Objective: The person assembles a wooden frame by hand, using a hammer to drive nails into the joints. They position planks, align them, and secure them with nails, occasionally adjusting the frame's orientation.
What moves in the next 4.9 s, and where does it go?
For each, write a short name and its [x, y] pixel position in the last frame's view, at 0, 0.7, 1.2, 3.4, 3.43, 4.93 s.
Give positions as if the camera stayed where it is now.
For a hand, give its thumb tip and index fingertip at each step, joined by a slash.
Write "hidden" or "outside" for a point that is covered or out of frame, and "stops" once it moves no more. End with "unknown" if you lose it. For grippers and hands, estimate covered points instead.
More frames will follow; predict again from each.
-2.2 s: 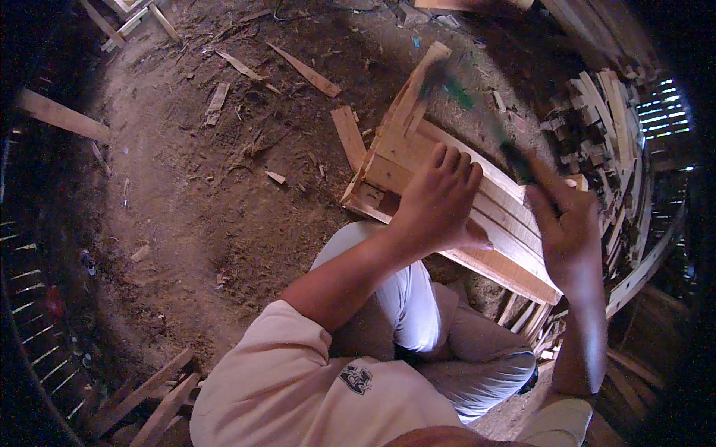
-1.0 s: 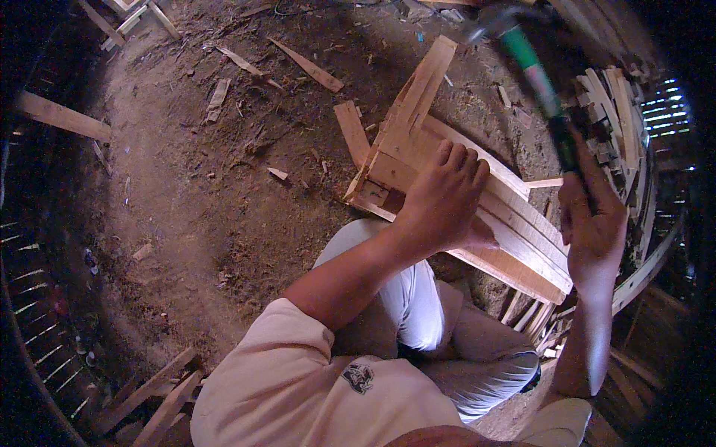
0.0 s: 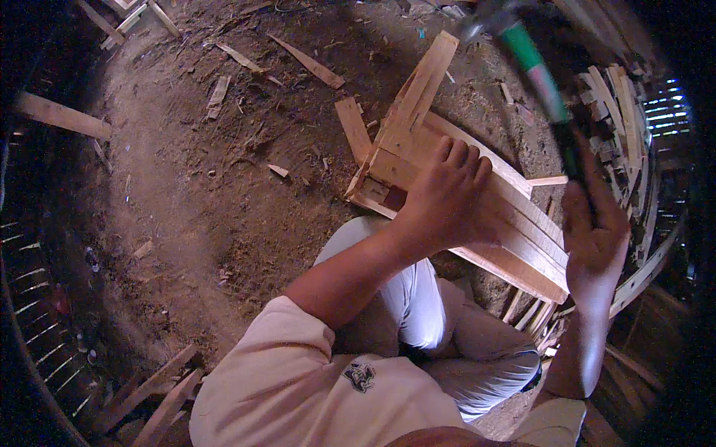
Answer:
green-handled claw hammer: [545, 87] [560, 85] [490, 141] [562, 113] [510, 133] [560, 110]
right hand: [564, 191]/[570, 148] [567, 191]/[573, 147] [536, 213]/[535, 170] [543, 216]/[555, 174] [536, 219]/[543, 178] [544, 217]/[553, 174]

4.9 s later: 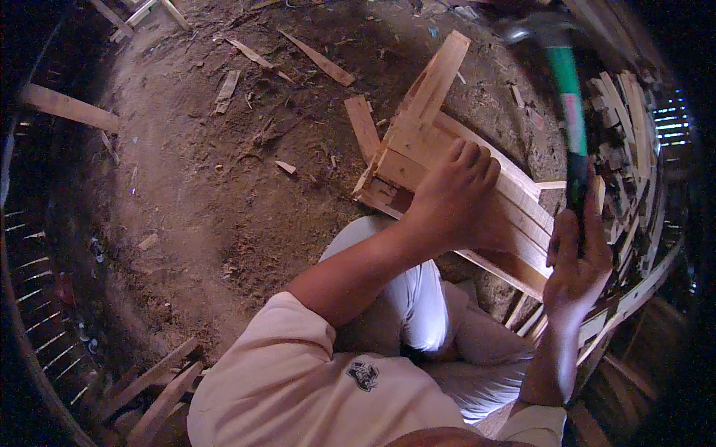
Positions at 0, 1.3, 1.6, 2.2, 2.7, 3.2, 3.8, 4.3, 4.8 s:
green-handled claw hammer: [572, 114] [479, 167] [532, 153] [582, 126] [505, 144] [503, 145] [551, 247] [521, 363] [476, 390]
slatted wooden frame: [479, 201] [481, 204] [483, 199] [477, 200] [473, 199] [477, 199] [486, 210] [512, 229] [512, 229]
left hand: [489, 235]/[484, 162] [459, 280]/[469, 216] [452, 277]/[466, 225] [453, 272]/[466, 226] [451, 269]/[466, 227] [453, 267]/[470, 227] [444, 259]/[447, 217] [444, 251]/[452, 205] [430, 230]/[444, 191]
right hand: [552, 223]/[563, 179] [510, 234]/[514, 210] [510, 234]/[526, 190] [538, 230]/[553, 183] [530, 235]/[536, 182] [512, 237]/[521, 192] [529, 310]/[549, 288] [500, 384]/[506, 382] [520, 375]/[520, 373]

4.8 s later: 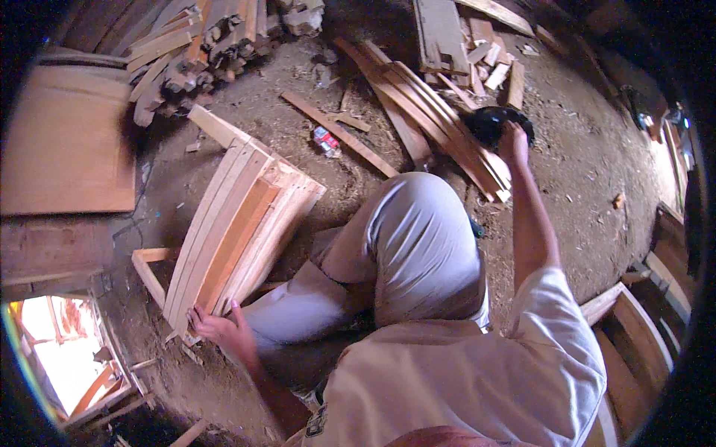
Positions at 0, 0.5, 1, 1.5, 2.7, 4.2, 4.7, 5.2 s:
thin wooden slat: [340, 134] [340, 134] [340, 134] [340, 134] [340, 134] [340, 134] [333, 133] [338, 116]
left hand: [231, 303]/[194, 307] [231, 306]/[194, 309] [231, 303]/[195, 307] [228, 307]/[192, 312] [259, 223]/[201, 202] stops
right hand: [502, 131]/[501, 129] [490, 129]/[487, 125] [492, 124]/[488, 121] [497, 127]/[498, 124] [483, 173]/[482, 160] [427, 151]/[431, 147] [402, 160]/[408, 157] [414, 160]/[415, 153]

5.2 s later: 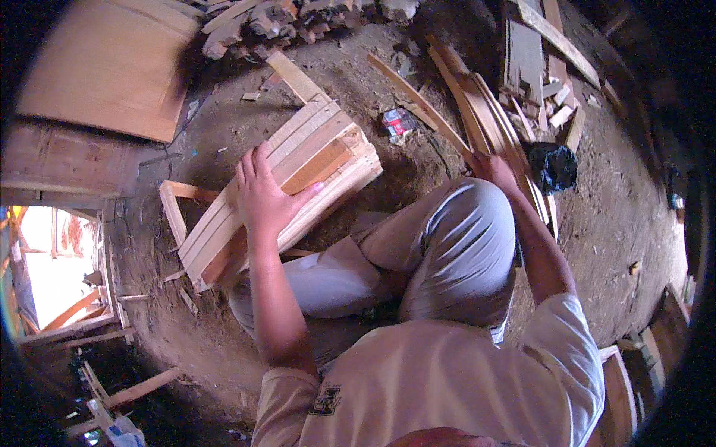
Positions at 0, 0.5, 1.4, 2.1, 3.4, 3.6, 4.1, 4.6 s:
slatted wooden frame: [274, 188] [278, 194] [282, 204] stops
thin wooden slat: [423, 104] [382, 78] [232, 167] [247, 180] [263, 175] [261, 171] [249, 173] [247, 173]
left hand: [315, 185]/[265, 144] [329, 194]/[277, 146] [160, 243]/[160, 237] [188, 232]/[183, 232] [178, 242]/[182, 245] [177, 242]/[179, 244] [173, 241]/[176, 241] [171, 244]/[175, 245]
right hand: [472, 170]/[474, 164] [512, 161]/[508, 151] [360, 95]/[373, 95] [341, 109]/[342, 102] [386, 95]/[387, 99] [389, 95]/[389, 99] [398, 87]/[398, 90] [401, 88]/[398, 86]

